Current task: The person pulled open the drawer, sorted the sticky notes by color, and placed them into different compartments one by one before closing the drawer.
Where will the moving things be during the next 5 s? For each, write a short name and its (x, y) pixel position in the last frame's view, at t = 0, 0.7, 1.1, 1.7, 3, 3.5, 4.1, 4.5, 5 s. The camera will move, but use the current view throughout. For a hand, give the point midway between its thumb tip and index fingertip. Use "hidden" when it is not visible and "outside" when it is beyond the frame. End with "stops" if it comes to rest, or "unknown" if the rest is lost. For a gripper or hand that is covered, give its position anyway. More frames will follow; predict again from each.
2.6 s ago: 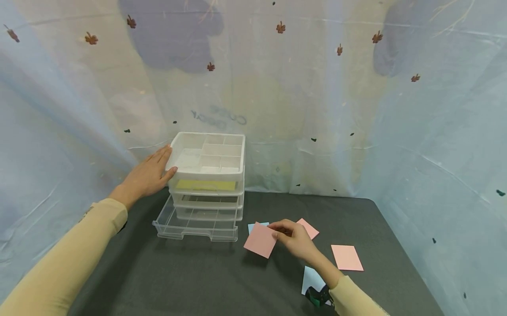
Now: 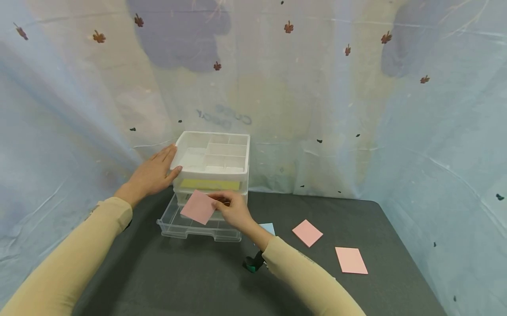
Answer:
pink sticky note pad: (199, 207) (186, 212) (182, 217) stops
right hand: (205, 200) (190, 204) (185, 207) (187, 211) (196, 209) (220, 207) (265, 205) (287, 211) (305, 216)

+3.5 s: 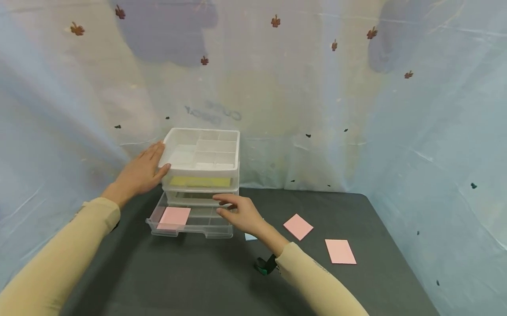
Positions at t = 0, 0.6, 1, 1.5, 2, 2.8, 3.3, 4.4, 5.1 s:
pink sticky note pad: (298, 226) (298, 226) (298, 226) (298, 226) (298, 226) (298, 228) (299, 227) (299, 225) (287, 215)
right hand: (210, 205) (256, 202) (278, 206) (296, 211) (304, 218) (301, 226) (301, 228) (303, 220) (293, 209)

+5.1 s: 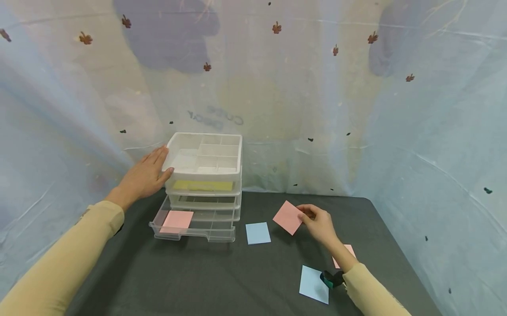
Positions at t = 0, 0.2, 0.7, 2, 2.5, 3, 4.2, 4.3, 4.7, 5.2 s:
pink sticky note pad: (288, 218) (282, 215) (264, 211) (209, 210) (197, 213) (193, 219) stops
right hand: (295, 212) (289, 209) (271, 204) (214, 202) (199, 205) (193, 210) (195, 215) (195, 214) (193, 213) (197, 208)

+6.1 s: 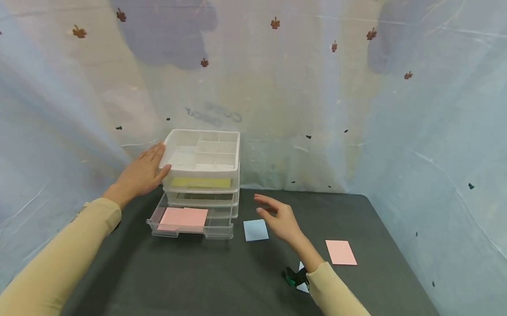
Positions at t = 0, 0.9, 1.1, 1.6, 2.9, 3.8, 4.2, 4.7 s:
pink sticky note pad: (341, 252) (341, 252) (341, 252) (341, 252) (341, 254) (344, 249) (332, 235) (309, 221)
right hand: (252, 204) (321, 228) (331, 234) (339, 243) (336, 247) (343, 239) (334, 227) (312, 213)

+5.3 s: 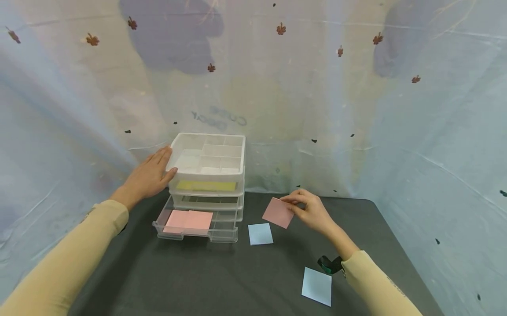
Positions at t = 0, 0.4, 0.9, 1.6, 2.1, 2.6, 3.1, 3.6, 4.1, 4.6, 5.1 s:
pink sticky note pad: (278, 212) (257, 208) (232, 208) (217, 215) (216, 222) stops
right hand: (281, 205) (258, 200) (232, 199) (215, 206) (214, 213) (216, 212) (215, 213) (215, 214) (214, 200) (224, 164) (229, 154)

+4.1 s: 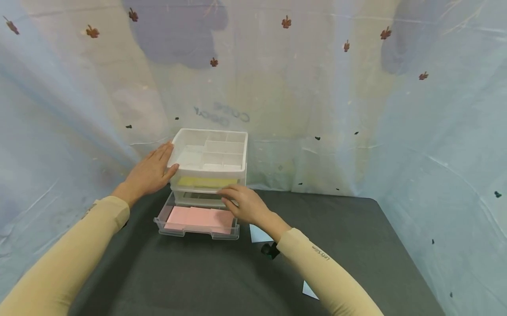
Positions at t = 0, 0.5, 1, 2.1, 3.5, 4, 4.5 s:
right hand: (215, 198) (226, 161) (231, 151) unknown

